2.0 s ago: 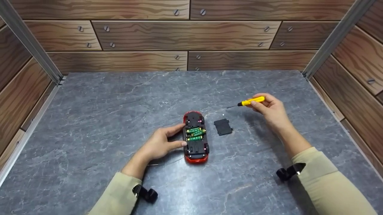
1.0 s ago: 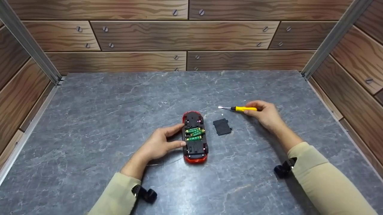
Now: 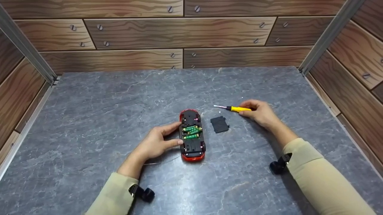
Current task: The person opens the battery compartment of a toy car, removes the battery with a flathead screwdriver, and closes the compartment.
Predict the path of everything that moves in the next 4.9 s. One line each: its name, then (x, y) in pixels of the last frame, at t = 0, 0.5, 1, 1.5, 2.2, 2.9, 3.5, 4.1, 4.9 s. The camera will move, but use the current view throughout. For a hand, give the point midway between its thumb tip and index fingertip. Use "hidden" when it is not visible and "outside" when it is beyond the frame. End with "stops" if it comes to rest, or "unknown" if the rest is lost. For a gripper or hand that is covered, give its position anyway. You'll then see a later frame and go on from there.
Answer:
right hand: (243, 112) (243, 113) (244, 111) (242, 106) (209, 120) (204, 122) (207, 124) (213, 131) (215, 141)

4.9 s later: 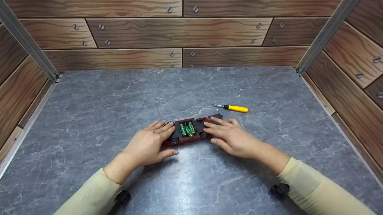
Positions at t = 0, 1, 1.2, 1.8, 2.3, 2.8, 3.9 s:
left hand: (183, 141) (182, 138) (183, 134) (182, 129) (181, 130) stops
right hand: (212, 137) (212, 138) (212, 136) (204, 129) (200, 128) (198, 130) (196, 130)

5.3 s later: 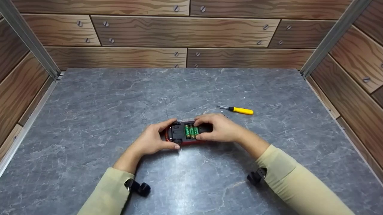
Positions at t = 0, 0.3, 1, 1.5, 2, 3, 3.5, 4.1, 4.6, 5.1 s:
green AA battery: (196, 131) (196, 131) (203, 122) (222, 117) (233, 119) (238, 124) stops
right hand: (201, 134) (201, 135) (207, 126) (225, 121) (236, 123) (241, 127) stops

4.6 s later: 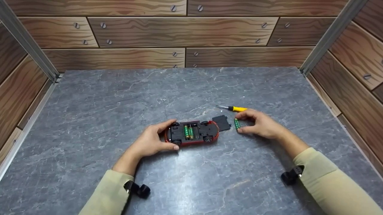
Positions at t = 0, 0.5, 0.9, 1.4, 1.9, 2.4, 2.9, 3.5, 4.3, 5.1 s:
right hand: (241, 127) (241, 127) (240, 123) (226, 119) (207, 127) (198, 133) (197, 135) stops

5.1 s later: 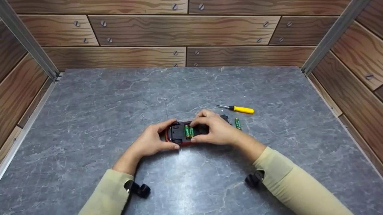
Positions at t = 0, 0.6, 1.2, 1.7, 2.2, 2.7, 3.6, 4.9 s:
green AA battery: (191, 132) (192, 133) (192, 132) (193, 131) (196, 126) (209, 121) (234, 119) (244, 123)
right hand: (196, 136) (196, 137) (197, 137) (198, 135) (201, 130) (213, 125) (237, 123) (247, 126)

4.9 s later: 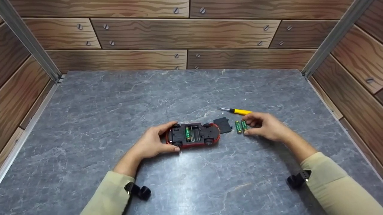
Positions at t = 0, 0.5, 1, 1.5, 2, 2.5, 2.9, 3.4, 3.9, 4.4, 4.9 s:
right hand: (247, 129) (247, 129) (246, 130) (246, 129) (247, 127) (235, 122) (213, 126) (197, 131) (194, 134) stops

